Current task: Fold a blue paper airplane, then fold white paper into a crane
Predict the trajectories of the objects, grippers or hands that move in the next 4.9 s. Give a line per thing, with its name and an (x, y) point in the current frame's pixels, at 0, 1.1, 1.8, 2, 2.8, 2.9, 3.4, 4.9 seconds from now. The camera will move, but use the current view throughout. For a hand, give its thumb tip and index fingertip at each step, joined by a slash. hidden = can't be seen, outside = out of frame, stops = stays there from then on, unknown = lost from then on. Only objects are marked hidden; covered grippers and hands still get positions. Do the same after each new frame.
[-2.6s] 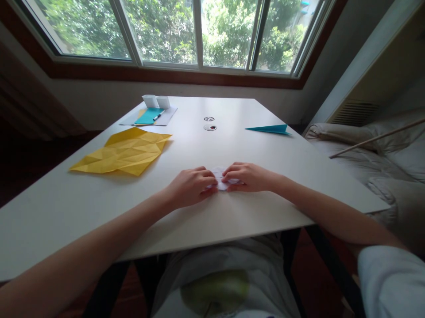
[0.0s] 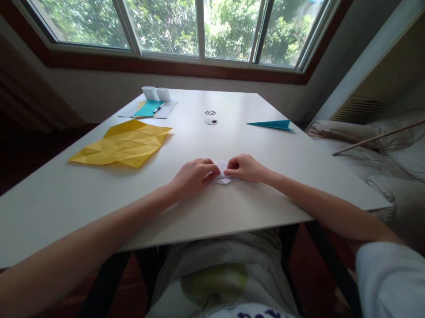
left hand: (216, 174)/(220, 175) (210, 180)/(218, 177) unknown
right hand: (227, 173)/(229, 174) (227, 176)/(231, 171) (234, 174)/(231, 171) (236, 174)/(230, 171) (227, 173)/(230, 172) (226, 172)/(227, 168) (224, 172)/(223, 161) (229, 165)/(227, 166)

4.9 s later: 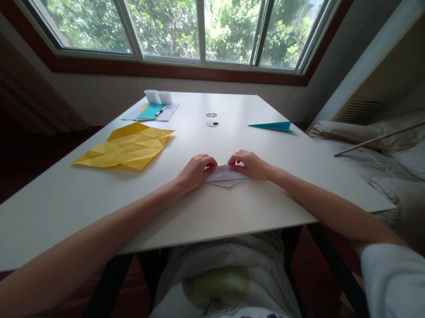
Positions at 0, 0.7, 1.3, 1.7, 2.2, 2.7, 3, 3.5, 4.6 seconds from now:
left hand: (212, 168)/(217, 169) (215, 173)/(217, 173) (214, 175)/(218, 173) (206, 174)/(210, 177) (215, 183)/(212, 175) (215, 182)/(227, 180) (213, 185)/(225, 180) (216, 188)/(225, 179) (218, 174)/(218, 178)
right hand: (231, 167)/(229, 169) (232, 173)/(230, 174) (237, 171)/(231, 174) (239, 171)/(234, 174) (232, 176)/(232, 172) (232, 175)/(228, 173) (235, 184)/(227, 180) (233, 178)/(232, 178) (233, 174)/(234, 173)

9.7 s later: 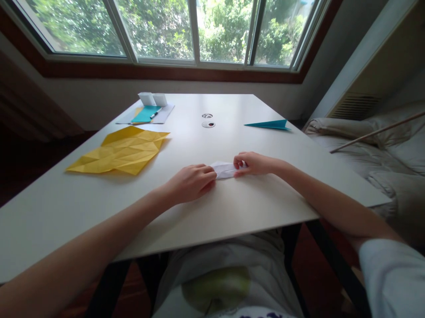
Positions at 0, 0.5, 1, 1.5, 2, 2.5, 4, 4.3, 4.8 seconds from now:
left hand: (214, 183)/(215, 183) (220, 188)/(228, 181) (221, 188)/(230, 182) (222, 188)/(230, 183) (220, 188)/(229, 181) (220, 189)/(230, 181) (219, 188)/(228, 182) stops
right hand: (235, 177)/(238, 170) (227, 171)/(226, 164) (227, 167)/(225, 164) (224, 167)/(224, 166) (231, 167)/(229, 170) (234, 168)/(230, 173) (232, 174)/(228, 176) (235, 171)/(227, 172) (236, 172)/(229, 174)

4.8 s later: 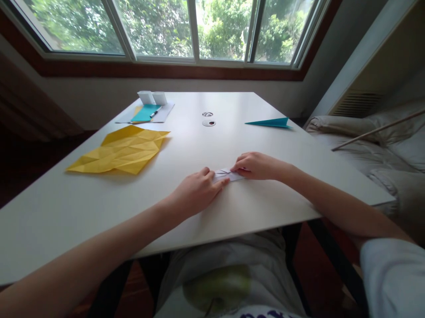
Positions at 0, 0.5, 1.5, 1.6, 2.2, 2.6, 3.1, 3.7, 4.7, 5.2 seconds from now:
white origami paper: (226, 176) (226, 176) (219, 170) (218, 171) (220, 174) stops
left hand: (218, 188)/(228, 179) (218, 188)/(228, 179) (217, 183)/(223, 176) (216, 184)/(224, 178) (211, 178)/(218, 172) (217, 195)/(222, 175) (218, 178)/(218, 180) (219, 179)/(220, 181) (219, 176)/(220, 175) (213, 180)/(222, 173)
right hand: (238, 172)/(231, 174) (240, 171)/(242, 175) (233, 175)/(225, 170) (232, 174)/(224, 170) (234, 176)/(223, 173) (233, 179)/(224, 173) (231, 173)/(225, 172) (229, 171)/(225, 173) (229, 175)/(224, 175) (229, 180)/(223, 179)

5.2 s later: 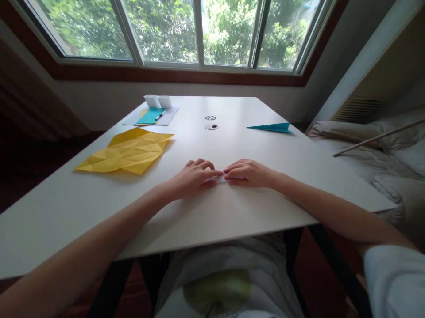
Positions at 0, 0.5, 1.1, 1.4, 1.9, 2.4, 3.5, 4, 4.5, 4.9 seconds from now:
left hand: (215, 182)/(223, 175) (213, 183)/(225, 182) (204, 184)/(219, 184) (203, 187)/(210, 186) (220, 184)/(227, 180) (218, 179)/(223, 180) (220, 181)/(226, 179) (208, 179)/(217, 178) unknown
right hand: (231, 182)/(225, 181) (231, 183)/(225, 181) (240, 182)/(230, 182) (239, 181)/(231, 182) (233, 184)/(230, 181) (231, 178)/(231, 178) (230, 170)/(227, 171) (234, 175)/(227, 177) (231, 183)/(228, 177) (230, 173)/(229, 175)

